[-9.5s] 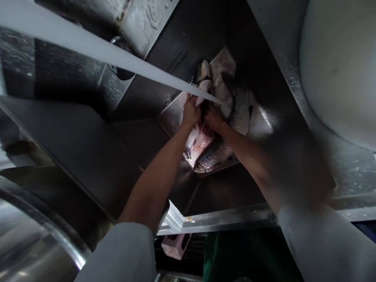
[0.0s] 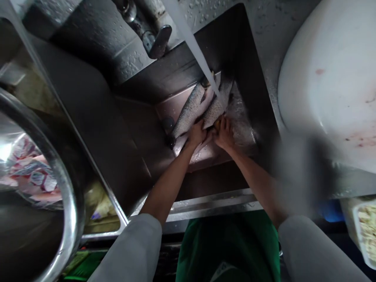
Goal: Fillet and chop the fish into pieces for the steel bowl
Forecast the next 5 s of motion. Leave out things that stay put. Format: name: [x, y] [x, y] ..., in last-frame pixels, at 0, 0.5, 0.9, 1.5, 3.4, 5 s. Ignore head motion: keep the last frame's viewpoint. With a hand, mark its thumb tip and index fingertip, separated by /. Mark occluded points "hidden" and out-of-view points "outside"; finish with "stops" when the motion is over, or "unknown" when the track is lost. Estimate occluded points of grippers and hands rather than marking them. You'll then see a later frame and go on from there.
yellow fish scraper: [217, 125] [236, 137] [236, 137] hidden hidden hidden
left hand: [203, 130]/[205, 120] [206, 135]/[207, 124] [209, 136]/[208, 124] [209, 136]/[208, 125] [213, 135]/[209, 119] [215, 129]/[210, 120]
right hand: [215, 129]/[219, 118] [215, 142]/[214, 141] unknown

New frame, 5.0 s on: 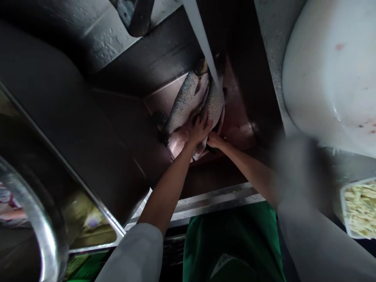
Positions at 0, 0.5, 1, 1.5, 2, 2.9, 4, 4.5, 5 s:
gutted silver fish with dark head: [213, 109] [213, 106] [211, 106] [211, 106] [209, 106] [211, 109] [210, 123] [212, 120] [207, 117]
left hand: [212, 121]/[206, 112] [210, 126]/[205, 109] [207, 125]/[204, 108] [209, 124]/[202, 108] [205, 125]/[201, 108] [210, 126]/[209, 109] [208, 128]/[209, 109] [207, 127]/[208, 109] [202, 127]/[204, 108]
right hand: [204, 140]/[200, 139] [212, 131]/[209, 128] [214, 137]/[208, 138] [228, 106]/[231, 106] [212, 127]/[211, 121] [215, 155]/[210, 154] unknown

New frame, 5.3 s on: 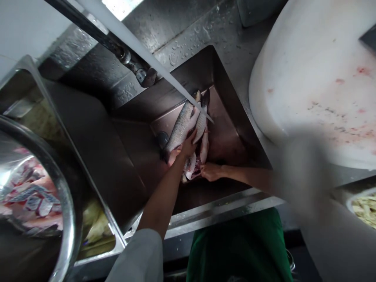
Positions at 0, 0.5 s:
left hand: [195, 146]/[197, 130] [190, 149]/[191, 141]
right hand: [206, 177]/[205, 179] [213, 166]/[207, 171]

